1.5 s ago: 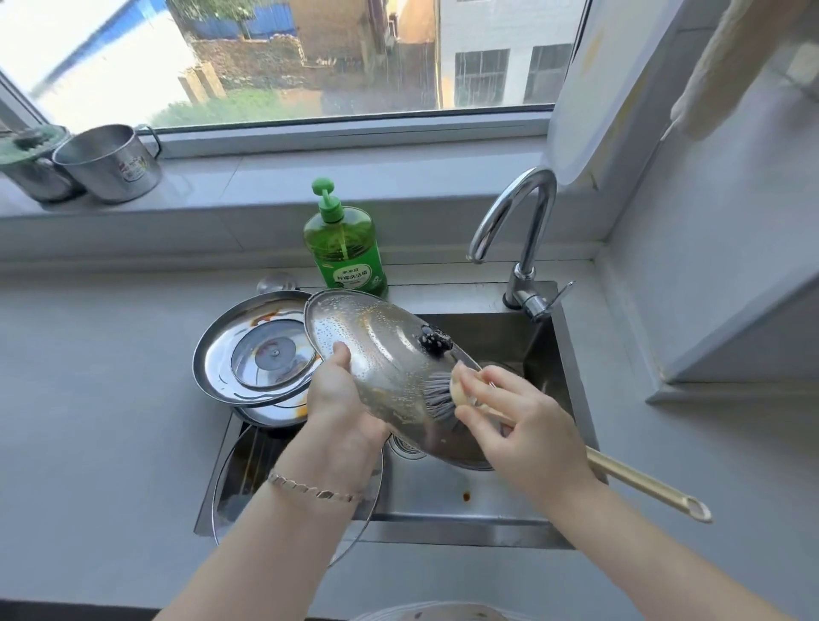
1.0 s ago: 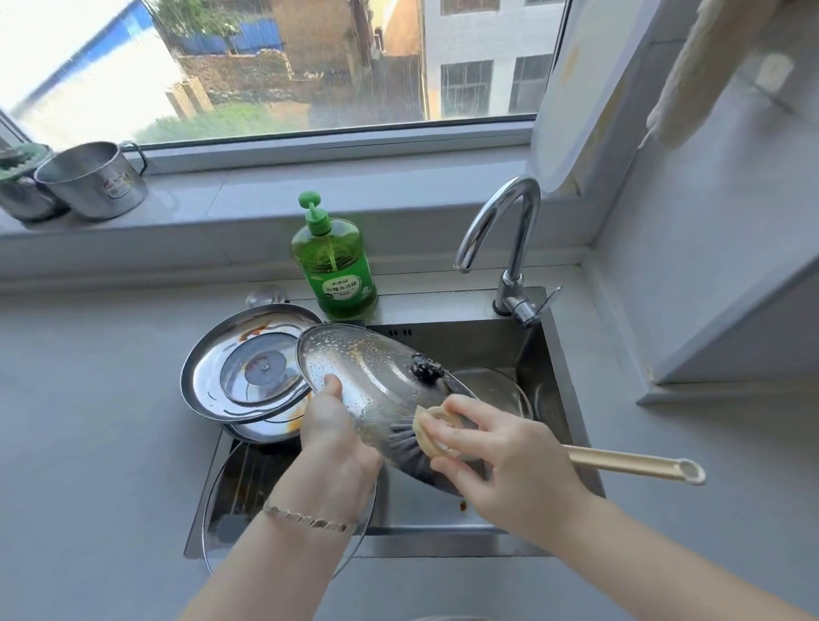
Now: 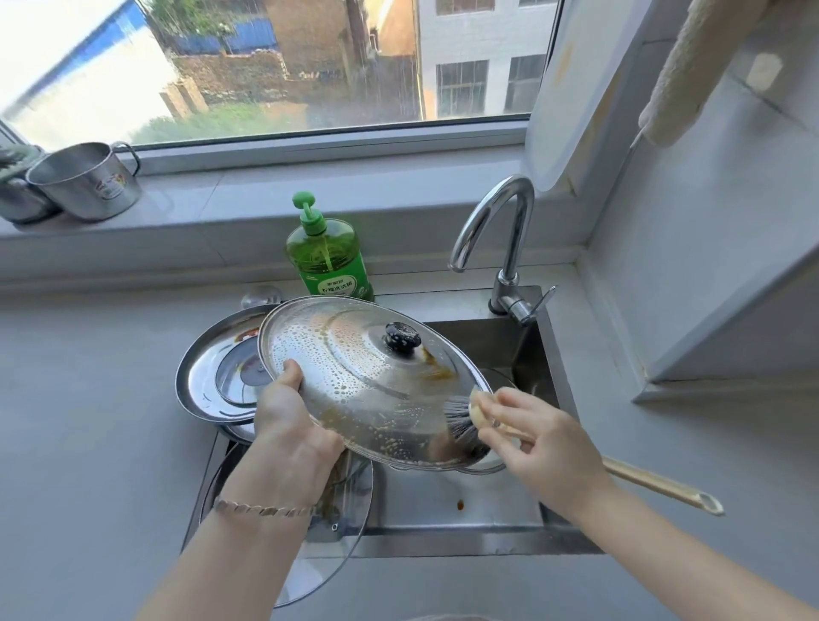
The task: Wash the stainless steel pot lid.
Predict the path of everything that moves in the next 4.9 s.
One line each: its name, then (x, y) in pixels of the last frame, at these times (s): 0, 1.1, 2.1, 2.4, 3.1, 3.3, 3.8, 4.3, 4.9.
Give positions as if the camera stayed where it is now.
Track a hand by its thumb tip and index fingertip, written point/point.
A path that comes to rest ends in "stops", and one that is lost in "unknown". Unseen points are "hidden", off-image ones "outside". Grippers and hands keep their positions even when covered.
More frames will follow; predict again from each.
shallow stainless steel lid with small black knob: (377, 382) (394, 397) (385, 365) (382, 377) (389, 396) (395, 401) (393, 382) (397, 371) (384, 372)
dish brush with long cream handle: (582, 458) (570, 428) (478, 468) (542, 479) (557, 437) (544, 423) (550, 420) (576, 434) (588, 457)
left hand: (305, 349)/(332, 357) (326, 354)/(356, 366) (403, 376)/(423, 388) (354, 375)/(372, 376) (357, 393)/(370, 390) (364, 406)/(370, 395) (380, 390)/(381, 375) (368, 370)/(377, 361) (358, 371)/(366, 366)
right hand: (475, 426)/(466, 399) (464, 391)/(455, 375) (463, 408)/(483, 415) (467, 413)/(482, 412) (449, 377)/(443, 367) (434, 378)/(428, 362) (446, 370)/(445, 350) (471, 368)/(470, 349) (475, 416)/(469, 385)

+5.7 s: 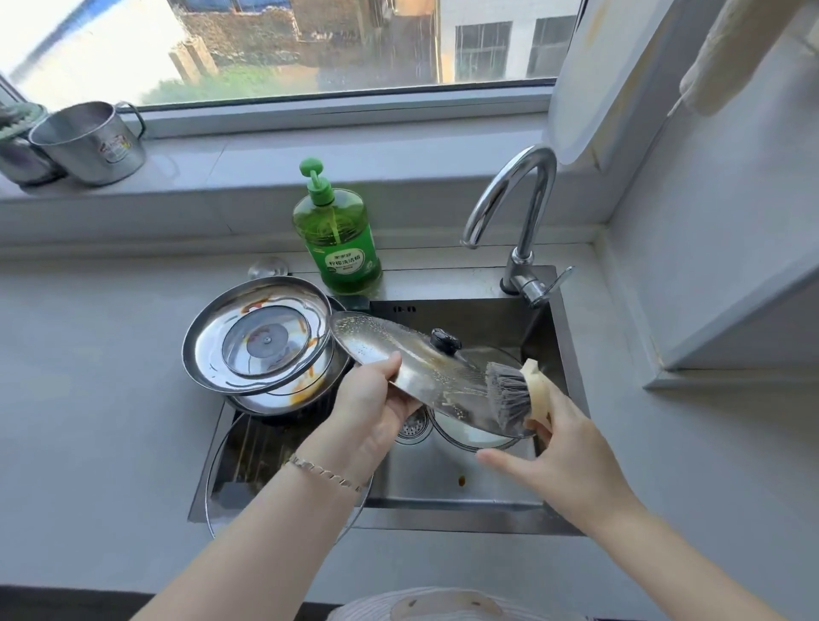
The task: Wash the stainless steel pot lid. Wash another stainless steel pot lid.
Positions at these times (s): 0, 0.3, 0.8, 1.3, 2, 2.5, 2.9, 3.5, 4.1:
shallow stainless steel lid with small black knob: (426, 371) (483, 377) (479, 415) (459, 421) stops
dish brush with long cream handle: (540, 412) (543, 380) (544, 426) (542, 429) (479, 351) (376, 275) (366, 268) (324, 268) (322, 321)
left hand: (406, 360)/(416, 356) (463, 355)/(465, 352) (402, 357)/(409, 360) (398, 344)/(409, 342) (352, 276)/(359, 262) (330, 155)/(334, 174) (333, 166)/(338, 180) (321, 150)/(319, 138) (260, 371)/(259, 372)
right hand: (475, 449)/(509, 368) (519, 399)/(524, 378) (515, 383)/(520, 389) (504, 401)/(530, 401) (447, 310)/(445, 327) (348, 211)/(333, 245) (340, 210)/(331, 244) (319, 243)/(323, 283) (311, 295)/(321, 338)

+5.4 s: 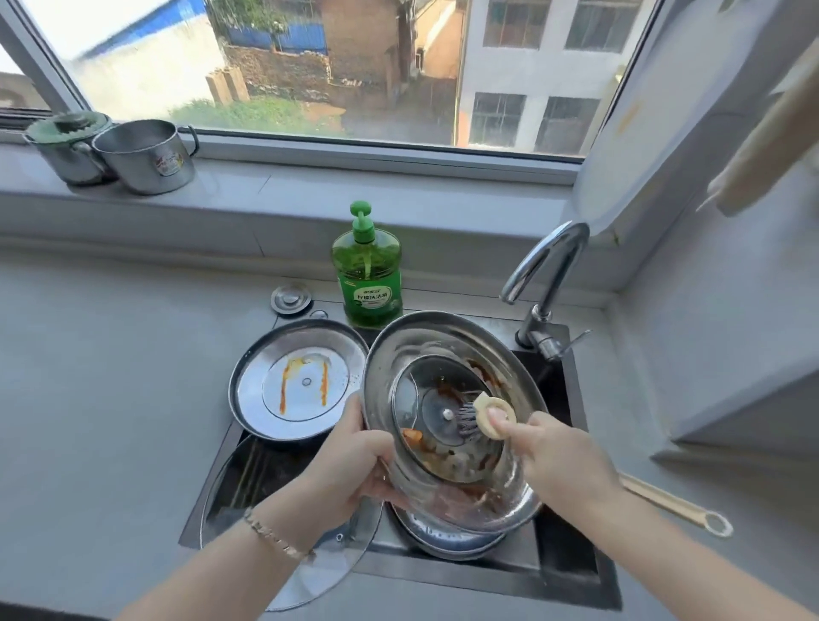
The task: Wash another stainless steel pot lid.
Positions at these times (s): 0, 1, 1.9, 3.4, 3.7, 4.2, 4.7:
dish brush with long cream handle: (589, 467) (600, 496) (549, 462) (611, 541) (650, 503) (644, 484) (653, 479)
domed stainless steel lid with glass center: (450, 420) (476, 442) (503, 461) (490, 436) (498, 450) (486, 465) (492, 468)
left hand: (403, 467)/(407, 398) (414, 483)/(433, 408) (440, 492)/(457, 406) (425, 477)/(441, 396) (428, 492)/(448, 399) (418, 496)/(443, 396) (416, 494)/(445, 401)
right hand: (517, 428)/(481, 393) (524, 428)/(491, 393) (508, 414)/(483, 377) (535, 477)/(494, 438) (587, 430)/(556, 389) (588, 493)/(545, 450) (564, 430)/(531, 405)

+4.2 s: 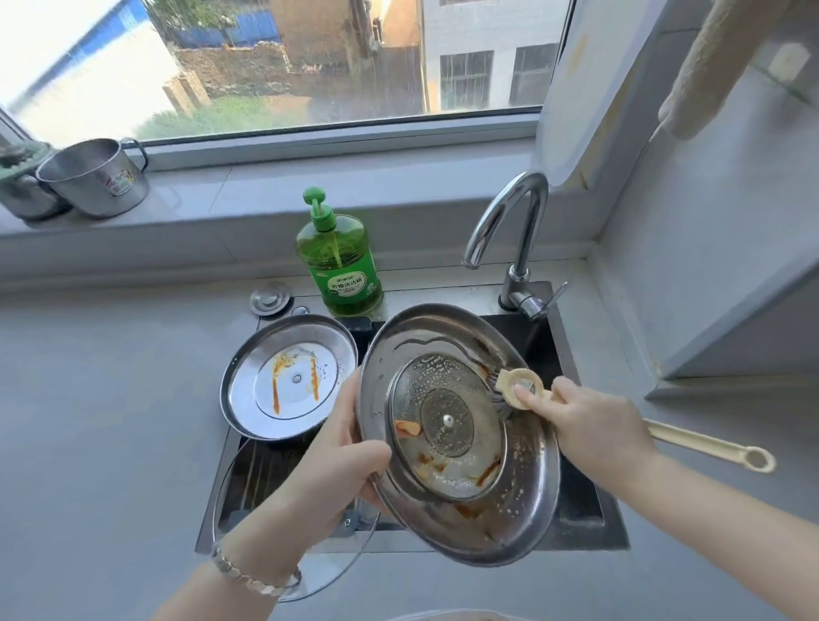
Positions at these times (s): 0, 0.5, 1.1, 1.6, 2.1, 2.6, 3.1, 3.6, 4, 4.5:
dish brush with long cream handle: (627, 424) (632, 418) (630, 430) (609, 397) (635, 414) (635, 469) (586, 481) (588, 464) (610, 458) (520, 405)
domed stainless steel lid with glass center: (456, 430) (463, 433) (466, 419) (491, 437) (468, 418) (444, 388) (438, 390) (446, 394) (440, 395) (497, 424)
left hand: (394, 471)/(407, 369) (391, 469)/(412, 375) (410, 464)/(420, 370) (414, 472)/(436, 376) (396, 455)/(410, 354) (389, 434)/(383, 339) (382, 432)/(382, 348) (382, 441)/(385, 360) (383, 444)/(384, 363) (407, 473)/(432, 391)
right hand: (576, 441)/(529, 406) (543, 384)/(508, 364) (537, 381)/(505, 359) (525, 357)/(497, 334) (545, 375)/(511, 355) (522, 440)/(487, 430) (493, 461)/(447, 447) (505, 458)/(463, 453) (516, 456)/(478, 458) (437, 399)/(397, 387)

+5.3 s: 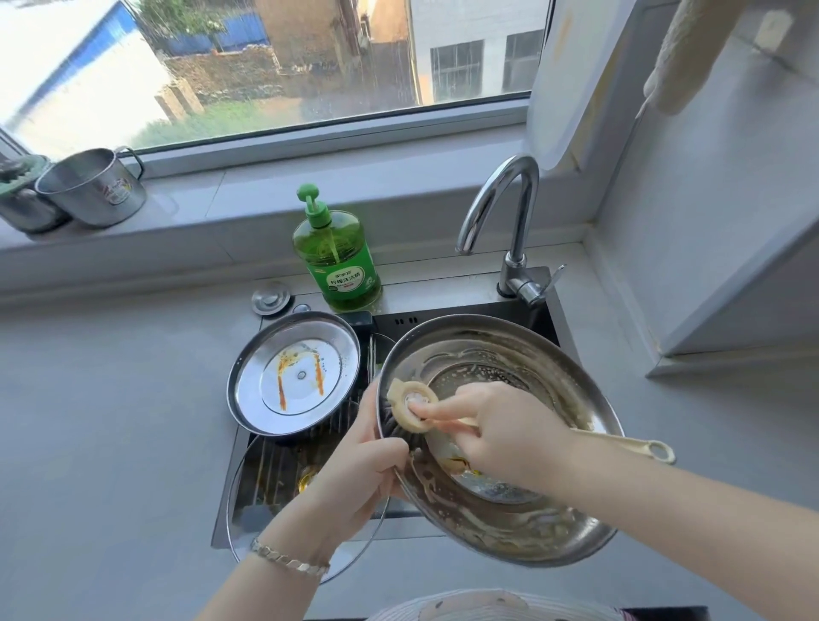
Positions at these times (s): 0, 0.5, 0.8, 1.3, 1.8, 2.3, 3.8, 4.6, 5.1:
dish brush with long cream handle: (527, 429) (525, 385) (520, 380) (483, 405) (612, 428) (577, 440) (589, 402) (594, 385) (575, 399)
domed stainless steel lid with glass center: (496, 435) (494, 449) (489, 444) (489, 446) (429, 405) (444, 388) (456, 397) (452, 413) (461, 414)
left hand: (412, 470)/(429, 376) (425, 473)/(430, 371) (415, 475)/(414, 370) (422, 471)/(420, 371) (372, 444)/(365, 373) (380, 451)/(384, 381) (475, 413)/(475, 434) (489, 418)/(480, 413) (407, 322)/(445, 371)
right hand: (438, 412)/(398, 399) (481, 360)/(456, 343) (483, 352)/(454, 333) (446, 380)/(414, 355) (554, 375)/(562, 354) (524, 366)/(542, 377) (464, 368)/(465, 347) (480, 314)/(491, 320) (448, 356)/(458, 340)

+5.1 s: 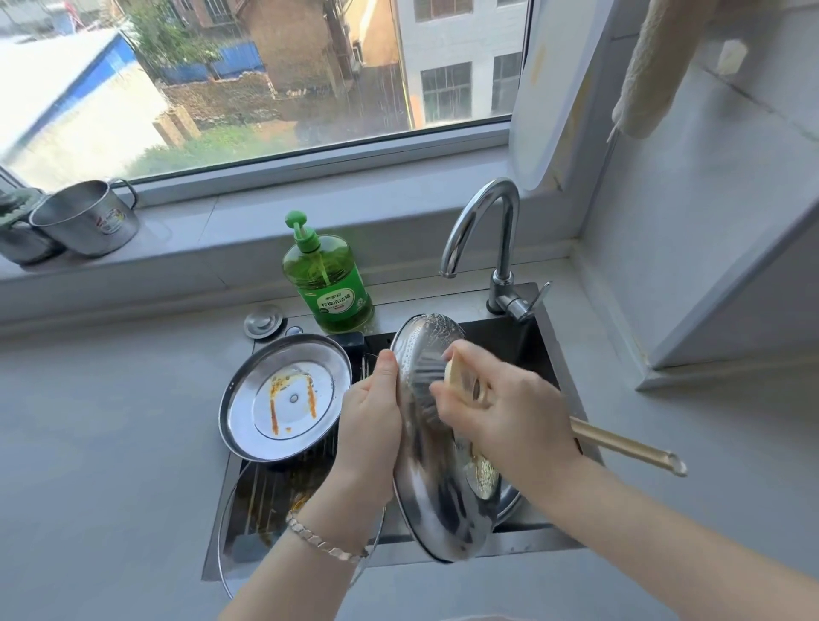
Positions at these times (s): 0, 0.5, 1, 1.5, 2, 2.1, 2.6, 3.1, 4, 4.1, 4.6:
dish brush with long cream handle: (553, 421) (559, 395) (553, 382) (538, 449) (538, 422) (537, 406) (519, 418) (550, 447) (590, 465) (552, 423) (516, 428)
domed stainless steel lid with glass center: (444, 438) (437, 454) (439, 448) (421, 432) (421, 437) (427, 435) (405, 412) (364, 402) (373, 384) (382, 390) (415, 431)
left hand: (388, 347)/(428, 395) (406, 361)/(449, 377) (397, 354)/(437, 371) (354, 350)/(398, 358) (372, 353)/(415, 381) (366, 351)/(405, 368) (321, 345)/(353, 355) (297, 371)/(322, 367) (279, 352)/(303, 359) (285, 348)/(314, 351) (336, 334)/(368, 343)
right hand: (428, 381)/(439, 364) (419, 381)/(432, 367) (409, 391)/(413, 361) (412, 458)/(406, 421) (410, 393)/(413, 370) (423, 362)/(428, 353) (406, 411)/(395, 366) (405, 449)/(406, 416) (478, 424)/(478, 395) (494, 396)/(495, 378) (430, 393)/(440, 384)

